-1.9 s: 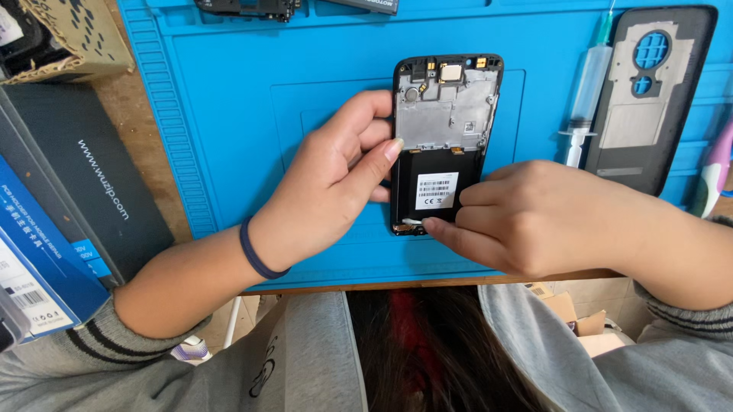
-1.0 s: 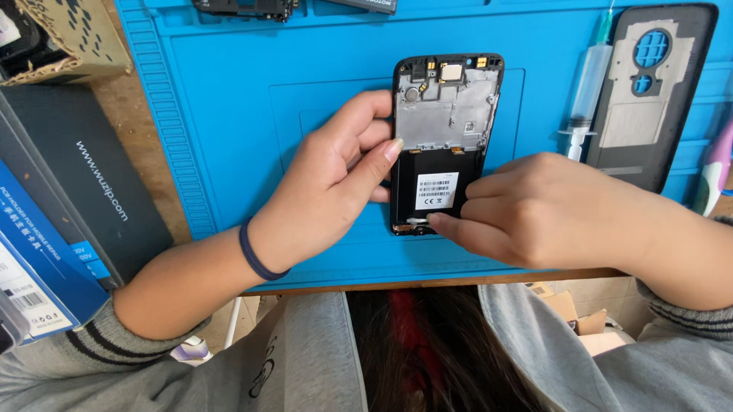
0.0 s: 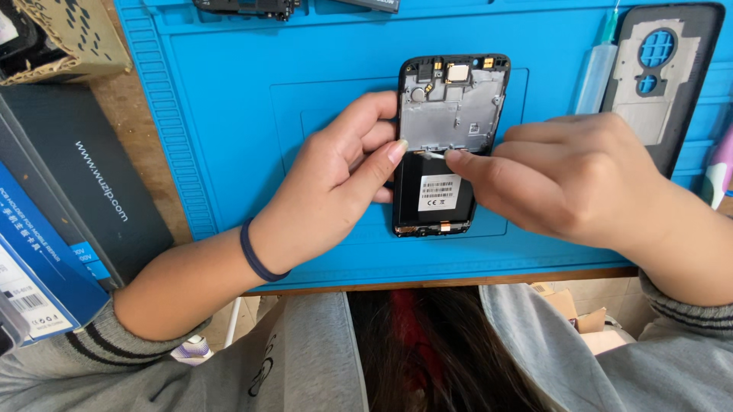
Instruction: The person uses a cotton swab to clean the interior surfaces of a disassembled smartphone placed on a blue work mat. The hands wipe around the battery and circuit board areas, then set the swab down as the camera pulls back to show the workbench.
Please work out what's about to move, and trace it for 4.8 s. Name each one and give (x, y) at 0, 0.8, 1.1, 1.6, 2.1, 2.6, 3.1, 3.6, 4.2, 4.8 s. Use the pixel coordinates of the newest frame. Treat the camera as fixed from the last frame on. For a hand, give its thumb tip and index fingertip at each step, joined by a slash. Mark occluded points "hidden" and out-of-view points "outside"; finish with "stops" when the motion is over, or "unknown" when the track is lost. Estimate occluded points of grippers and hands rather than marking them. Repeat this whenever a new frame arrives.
white cotton swab: (441, 156) (450, 156) (447, 161) (458, 157) (464, 158) (464, 165) (473, 168) (476, 187) (483, 163) (491, 160)
left hand: (404, 152)/(423, 121) (405, 151)/(426, 119) (405, 152)/(425, 122) (406, 152)/(423, 123) (404, 150)/(425, 103) (399, 148)/(412, 88) (402, 144)/(417, 88) (411, 142)/(423, 86) (414, 146)/(424, 89) (409, 150)/(417, 96)
right hand: (470, 177)/(467, 156) (483, 170)/(488, 166) (487, 181)/(475, 169) (498, 170)/(483, 162) (496, 175)/(495, 161) (505, 187)/(489, 167) (521, 184)/(495, 166) (526, 202)/(499, 186) (521, 203)/(504, 170) (522, 200)/(514, 162)

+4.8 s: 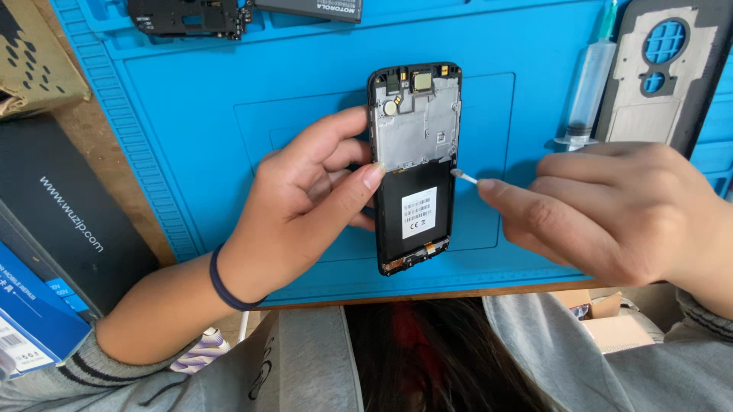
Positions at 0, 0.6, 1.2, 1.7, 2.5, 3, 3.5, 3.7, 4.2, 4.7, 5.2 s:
white cotton swab: (472, 180) (449, 236) (455, 206) (457, 234) (465, 211) (471, 178) (468, 186) (465, 225) (469, 232) (470, 217) (454, 234)
right hand: (505, 224)/(496, 183) (498, 265)/(464, 243) (495, 225)/(475, 206) (500, 264)/(479, 243) (509, 238)/(487, 218) (509, 224)/(484, 195) (507, 222)/(483, 200) (503, 263)/(478, 235) (508, 242)/(496, 231) (510, 213)/(496, 206) (480, 238)/(490, 233)

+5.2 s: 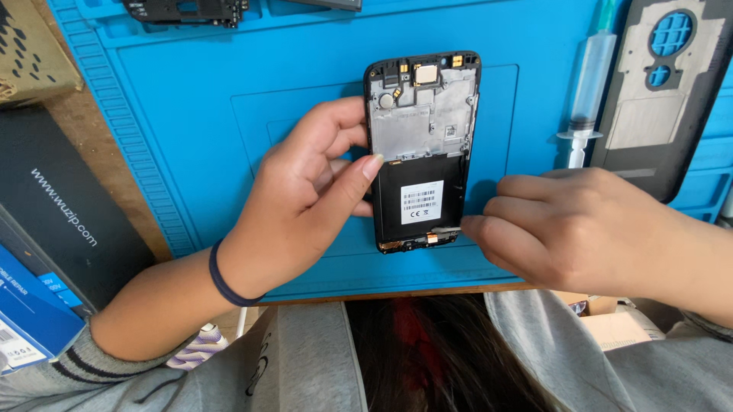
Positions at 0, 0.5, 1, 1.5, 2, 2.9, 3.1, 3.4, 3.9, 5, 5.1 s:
white cotton swab: (455, 229) (496, 217) (508, 238) (529, 119) (556, 105) (584, 103) (601, 109) (560, 160) (520, 156) (488, 138) (489, 140)
left hand: (375, 168)/(388, 115) (375, 168)/(381, 117) (375, 173)/(381, 120) (368, 170)/(372, 119) (368, 172)/(371, 119) (371, 173)/(375, 120) (371, 174)/(375, 122) (373, 175)/(373, 124) (373, 174)/(376, 122) (383, 178)/(376, 117) (387, 181)/(375, 114)
right hand: (481, 233)/(491, 228) (518, 216)/(529, 206) (524, 229)/(522, 227) (544, 127)/(556, 116) (559, 124)/(557, 45) (553, 153)/(547, 130) (590, 134)/(548, 105) (539, 183)/(505, 178) (517, 168)/(503, 140) (519, 177)/(527, 178) (528, 236)/(588, 188)

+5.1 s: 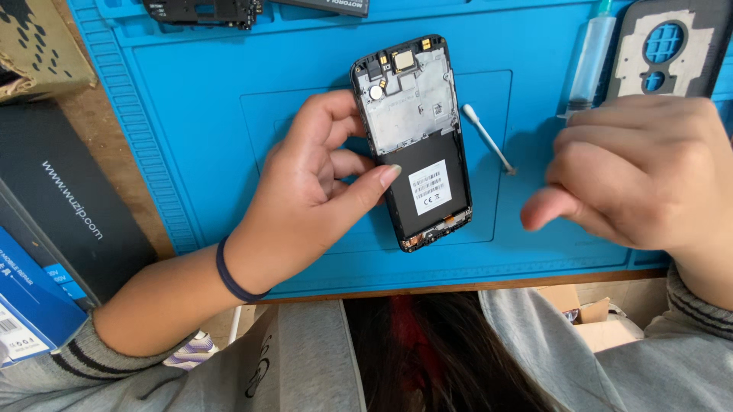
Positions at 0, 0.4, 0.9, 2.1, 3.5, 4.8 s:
disassembled smartphone chassis: (417, 143) (413, 157) (403, 166) stops
white cotton swab: (489, 140) (489, 133) (496, 196) (464, 222) (424, 248) (414, 279)
left hand: (391, 177)/(380, 113) (387, 177)/(353, 70) (393, 167)/(355, 56) (407, 238)/(435, 213) (369, 223)/(371, 235) (382, 278)/(361, 249)
right hand: (527, 232)/(585, 187) (491, 156)/(517, 144) (529, 147)/(516, 142) (465, 206)/(466, 195) (472, 240)/(453, 263) (462, 254)/(474, 287)

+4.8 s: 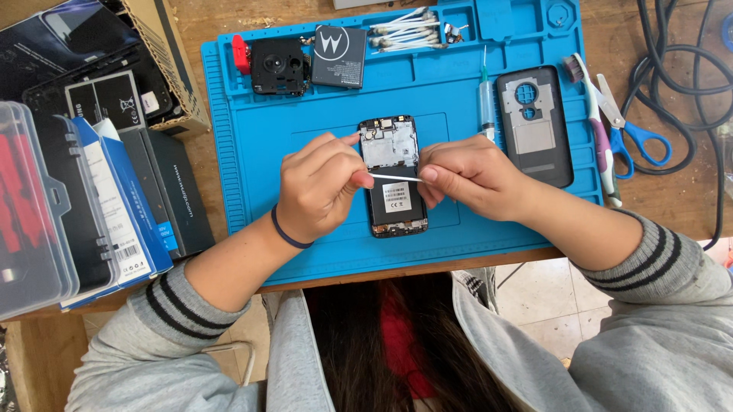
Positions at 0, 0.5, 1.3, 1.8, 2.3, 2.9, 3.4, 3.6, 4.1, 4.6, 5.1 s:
white cotton swab: (396, 177) (399, 172) (400, 167) (390, 160) (385, 156) (387, 155) (390, 171) (394, 179) (400, 186) (433, 109) (466, 92)
left hand: (379, 181)/(367, 185) (370, 152)/(366, 191) (361, 144)/(379, 168) (384, 153)/(396, 136) (375, 146)/(392, 131) (383, 165)/(391, 116) (389, 169)/(397, 167) (393, 175)/(397, 173) (407, 196)/(397, 188) (338, 145)/(327, 111) (340, 151)/(340, 124)
right hand: (422, 170)/(439, 209) (426, 177)/(442, 194) (427, 175)/(441, 189) (409, 172)/(410, 204) (402, 172)/(405, 205) (407, 175)/(409, 206) (402, 192)/(393, 202) (409, 189)/(401, 192) (395, 218)/(398, 202) (440, 119)/(440, 123) (469, 93)/(467, 99)

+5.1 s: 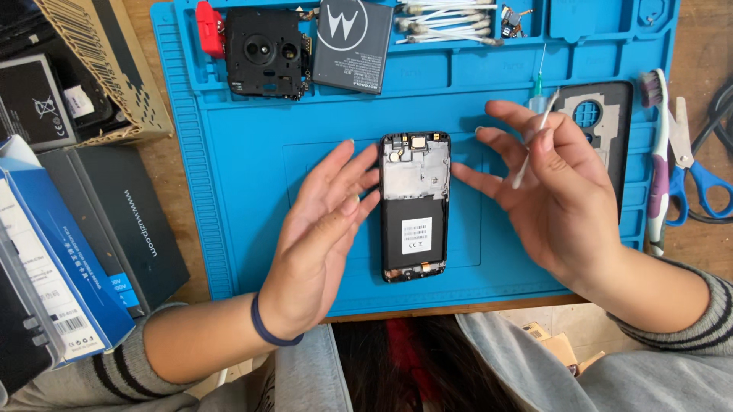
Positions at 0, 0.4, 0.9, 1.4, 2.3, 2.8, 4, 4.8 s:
disassembled smartphone chassis: (415, 206) (418, 209) (430, 228) (432, 228) (435, 236) stops
white cotton swab: (535, 140) (501, 172) (458, 188) (466, 198) (474, 196) (460, 195) (493, 219) (492, 191)
left hand: (353, 207)/(350, 149) (396, 215)/(400, 157) (408, 235)/(426, 183) (409, 242)/(424, 186) (414, 253)/(427, 196) (411, 256)/(416, 193) (417, 259)/(427, 196) (416, 260)/(428, 195)
right hand: (540, 143)/(533, 149) (506, 187)/(505, 186) (465, 197)/(477, 194) (456, 210)/(467, 201) (466, 208)/(473, 198) (465, 206)/(476, 197) (500, 230)/(480, 231) (482, 196)/(480, 192)

